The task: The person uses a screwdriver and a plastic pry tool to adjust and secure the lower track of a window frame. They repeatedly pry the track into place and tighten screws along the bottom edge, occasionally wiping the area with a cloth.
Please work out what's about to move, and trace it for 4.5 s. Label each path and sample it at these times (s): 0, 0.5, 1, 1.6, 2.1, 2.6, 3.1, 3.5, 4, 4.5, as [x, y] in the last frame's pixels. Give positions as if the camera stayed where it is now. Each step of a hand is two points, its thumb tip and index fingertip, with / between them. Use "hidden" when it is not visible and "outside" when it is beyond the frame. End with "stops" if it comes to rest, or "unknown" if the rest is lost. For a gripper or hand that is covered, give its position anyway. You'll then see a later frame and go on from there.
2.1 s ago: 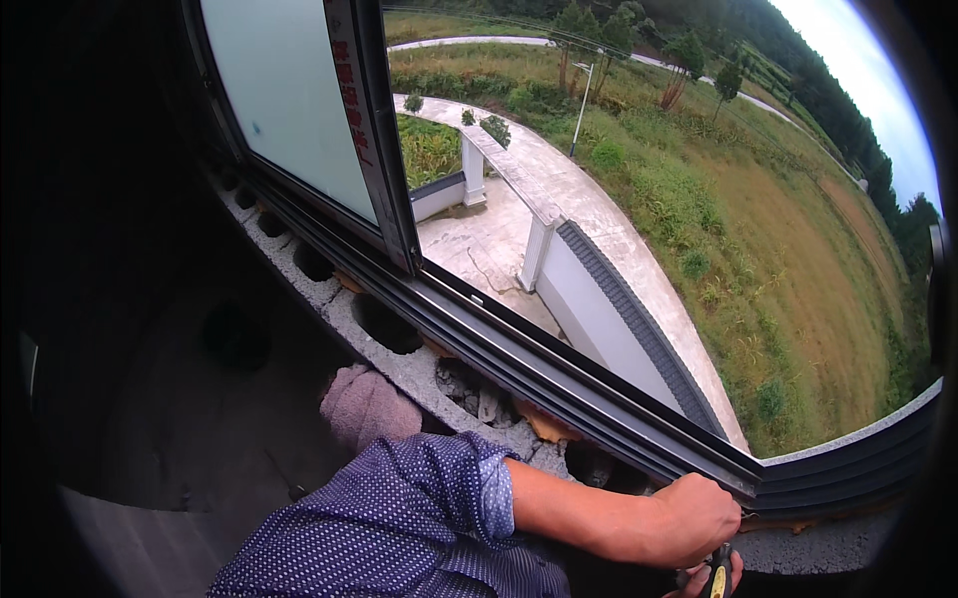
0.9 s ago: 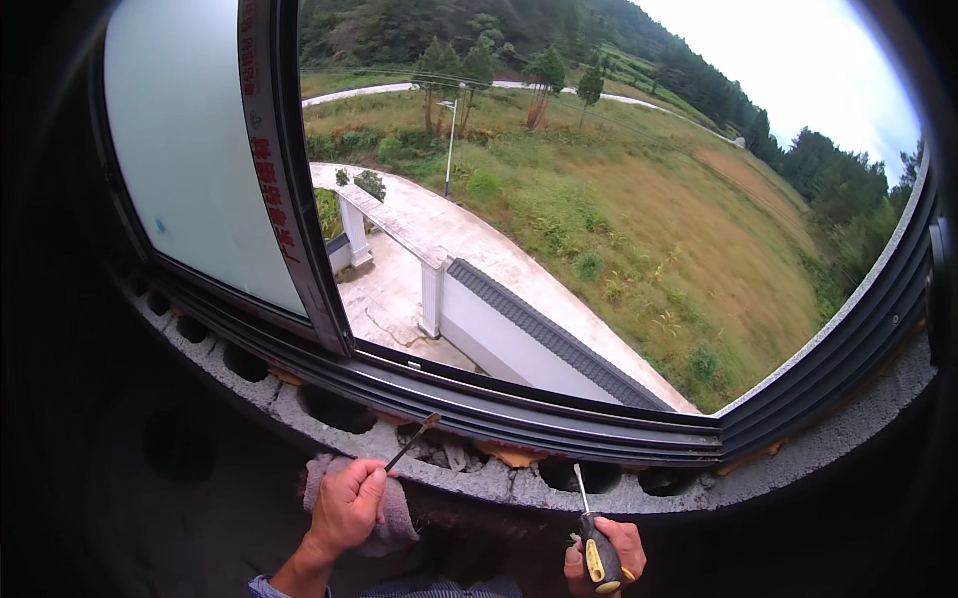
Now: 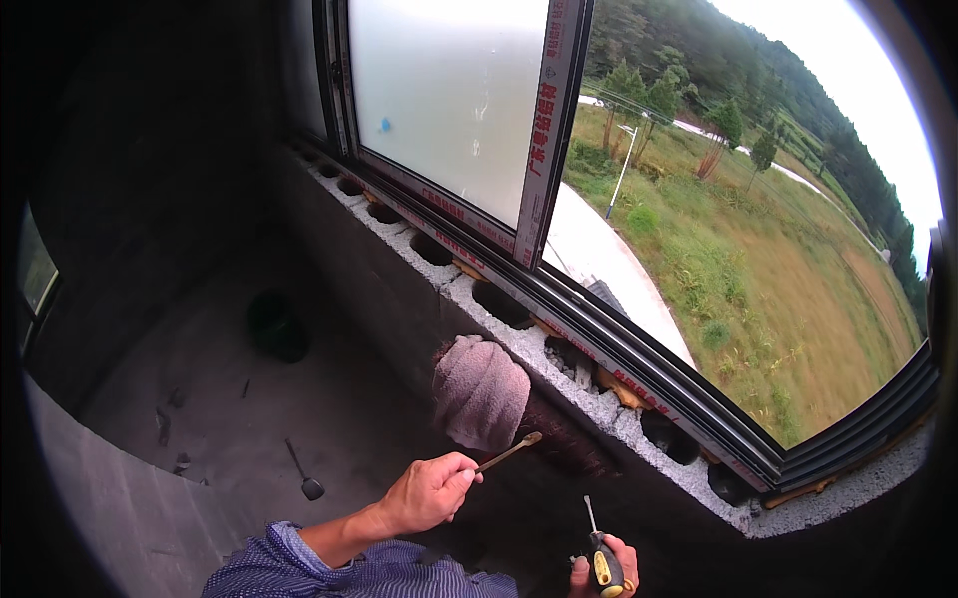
black and yellow screwdriver: [603, 558] [567, 542] [475, 446] [427, 405] [441, 408] [451, 406] [471, 431] [515, 478] [524, 472] [532, 403]
thin yellow toothbrush: [500, 456] [459, 427] [432, 293] [446, 285] [450, 285] [438, 268] stops
mauve cloth: [481, 393] [481, 393] [481, 393] [481, 393] [481, 393] [481, 393] [481, 393] [481, 393] [483, 391] [463, 367]
small yellow-handled paintbrush: hidden hidden [446, 456] [433, 435] [421, 415] [423, 418] [439, 439] [476, 493] [497, 495] [533, 430]
left hand: [471, 473]/[476, 479] [431, 438]/[437, 447] [415, 282]/[412, 286] [430, 274]/[428, 272] [435, 272]/[434, 269] [264, 220]/[257, 206] [261, 297]/[236, 274] [440, 388]/[459, 337] [446, 390]/[469, 355] [452, 336]/[469, 339]
right hand: [580, 555]/[606, 537] [539, 536]/[566, 519] [454, 451]/[475, 442] [407, 408]/[439, 398] [420, 406]/[455, 405] [430, 410]/[479, 413] [451, 439]/[497, 436] [505, 489]/[540, 486] [505, 459]/[551, 462] [520, 410]/[560, 392]

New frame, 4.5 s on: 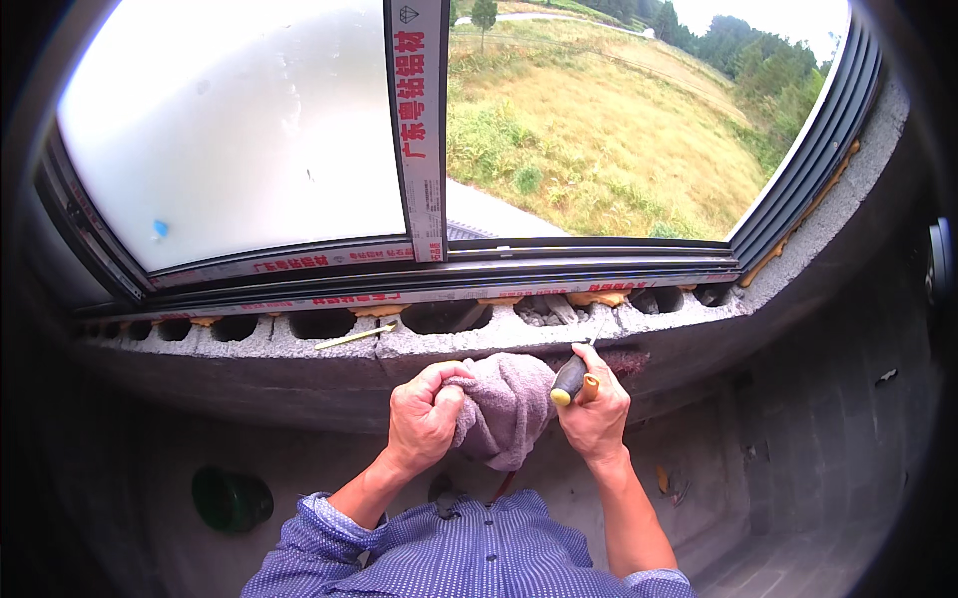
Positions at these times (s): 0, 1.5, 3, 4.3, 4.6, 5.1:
black and yellow screwdriver: [572, 374] [520, 320] [531, 322] stops
mauve cloth: [501, 407] [406, 482] [540, 474] [641, 222] [581, 257] [583, 257]
small yellow-handled paintbrush: [588, 390] [527, 322] [579, 490] [748, 214] [654, 246] [654, 262]
left hand: [453, 389]/[470, 377] [301, 486]/[316, 480] [404, 512]/[266, 448] [498, 188]/[504, 174] [484, 264]/[484, 241] [487, 282]/[477, 272]
right hand: [558, 386]/[579, 345] [526, 344]/[535, 304] [571, 505]/[544, 488] [725, 222]/[705, 204] [648, 252]/[645, 246] [646, 264]/[639, 255]

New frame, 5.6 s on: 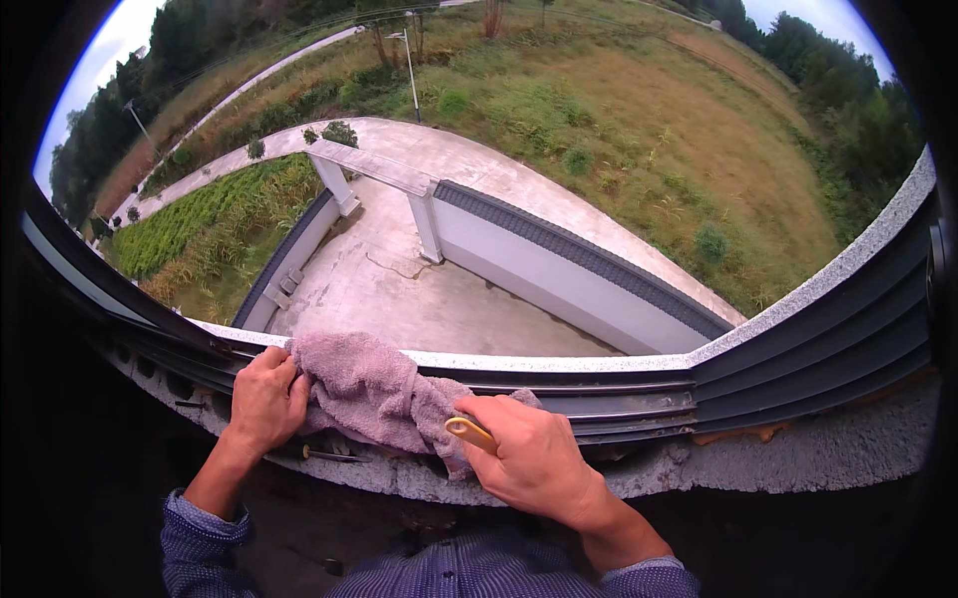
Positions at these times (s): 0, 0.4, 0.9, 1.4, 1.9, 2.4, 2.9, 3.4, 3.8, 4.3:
black and yellow screwdriver: [295, 450] [295, 450] [295, 450] [295, 450] [295, 450] [277, 440] [270, 424] [247, 282] [245, 289] [242, 318]
mauve cloth: [382, 393] [443, 405] [435, 404] [362, 406] stops
small yellow-handled paintbrush: [476, 437] [612, 434] [658, 435] [501, 455] [392, 488] [296, 531] [319, 515] [330, 477] [346, 470] [342, 468]
left hand: [304, 378]/[298, 374] [389, 397]/[374, 395] [394, 415]/[381, 383] [461, 523]/[448, 465] [414, 515]/[400, 483] [314, 548]/[321, 536] [331, 540]/[331, 527] [341, 471]/[327, 467] [352, 472]/[346, 463] [348, 468]/[339, 458]
right hand: [463, 439]/[462, 407] [570, 428]/[566, 414] [701, 367]/[632, 369] [529, 379]/[472, 416] [338, 465]/[334, 477] [299, 475]/[286, 434] [289, 450]/[273, 400] [228, 308]/[246, 274] [233, 310]/[239, 278] [237, 334]/[234, 302]

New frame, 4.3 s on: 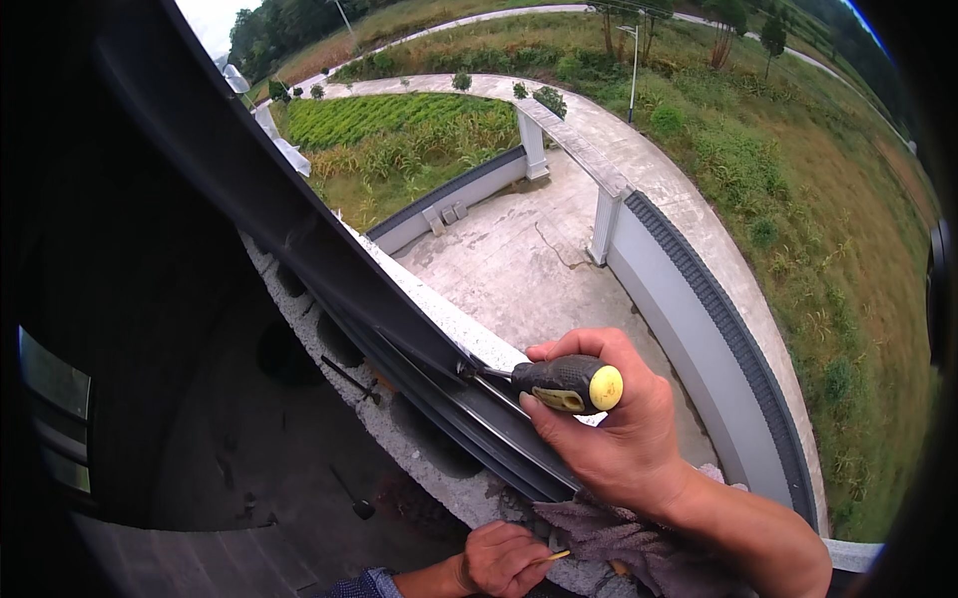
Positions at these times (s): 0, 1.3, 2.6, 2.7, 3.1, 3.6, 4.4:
black and yellow screwdriver: [557, 383] [540, 434] [543, 413] [544, 408] [554, 419] [583, 419] [567, 459]
right hand: [532, 396]/[552, 351] [550, 455]/[528, 402] [547, 429]/[529, 379] [548, 431]/[528, 382] [553, 441]/[541, 392] [561, 440]/[566, 393] [571, 471]/[549, 430]

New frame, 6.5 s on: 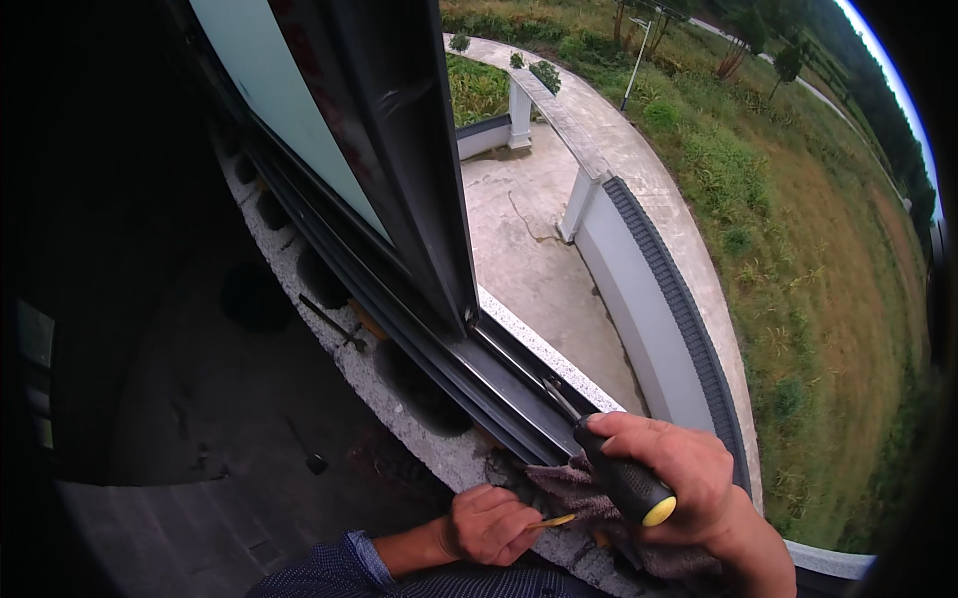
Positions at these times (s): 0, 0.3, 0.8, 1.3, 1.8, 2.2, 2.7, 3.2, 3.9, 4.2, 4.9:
black and yellow screwdriver: [617, 468] [608, 483] [650, 506] [649, 470] [662, 434] [657, 432] [649, 425] [653, 415] [653, 421] [660, 422] [713, 399]
small yellow-handled paintbrush: [545, 523] [542, 524] [545, 524] [505, 463] [470, 385] [495, 373] [514, 363] [507, 380] [494, 378] [491, 377] [535, 338]
left hand: [542, 522]/[537, 510] [543, 521]/[538, 510] [543, 520]/[536, 512] [513, 485]/[510, 465] [464, 401]/[477, 356] [488, 378]/[508, 349] [530, 350]/[531, 367] [518, 372]/[530, 375] [501, 373]/[521, 375] [501, 373]/[522, 373] [534, 339]/[558, 331]
right hand: [587, 511]/[608, 445] [594, 500]/[600, 462] [621, 518]/[648, 497] [614, 487]/[648, 445] [635, 449]/[668, 409] [628, 445]/[662, 404] [621, 436]/[651, 400] [631, 423]/[654, 390] [629, 431]/[655, 393] [635, 430]/[660, 392] [695, 409]/[719, 373]

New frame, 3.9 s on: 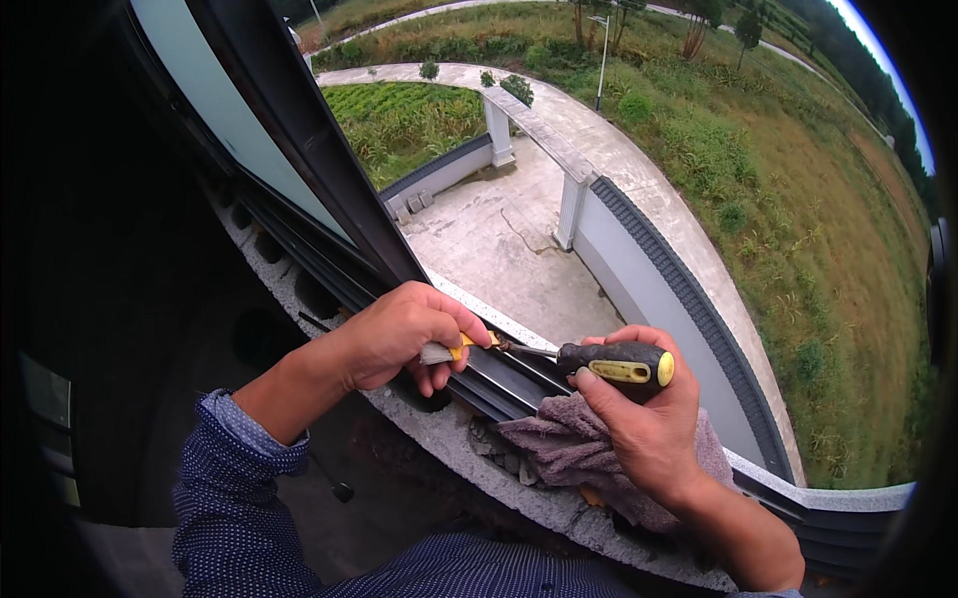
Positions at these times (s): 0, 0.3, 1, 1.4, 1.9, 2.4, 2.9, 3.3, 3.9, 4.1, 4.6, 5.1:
black and yellow screwdriver: [606, 365] [612, 364] [661, 333] [662, 431] [605, 407] [517, 354] [510, 360] [516, 364] [499, 359] [503, 360] [507, 372] [492, 361]
small yellow-handled paintbrush: [458, 348] [456, 347] [486, 307] [471, 352] [411, 377] [416, 369] [416, 362] stops
left hand: [461, 341]/[484, 345] [461, 340]/[485, 342] [482, 306]/[508, 300] [465, 363]/[496, 356] [408, 388]/[428, 373] [411, 373]/[434, 359] [411, 365]/[432, 352] stops
right hand: [582, 375]/[604, 339] [586, 373]/[609, 337] [641, 344]/[663, 309] [628, 453]/[674, 395] [589, 428]/[615, 375] [506, 389]/[510, 323] [499, 389]/[500, 334] [504, 391]/[505, 335] [495, 387]/[489, 330] [497, 389]/[494, 332] [501, 399]/[498, 345] [483, 386]/[485, 330]

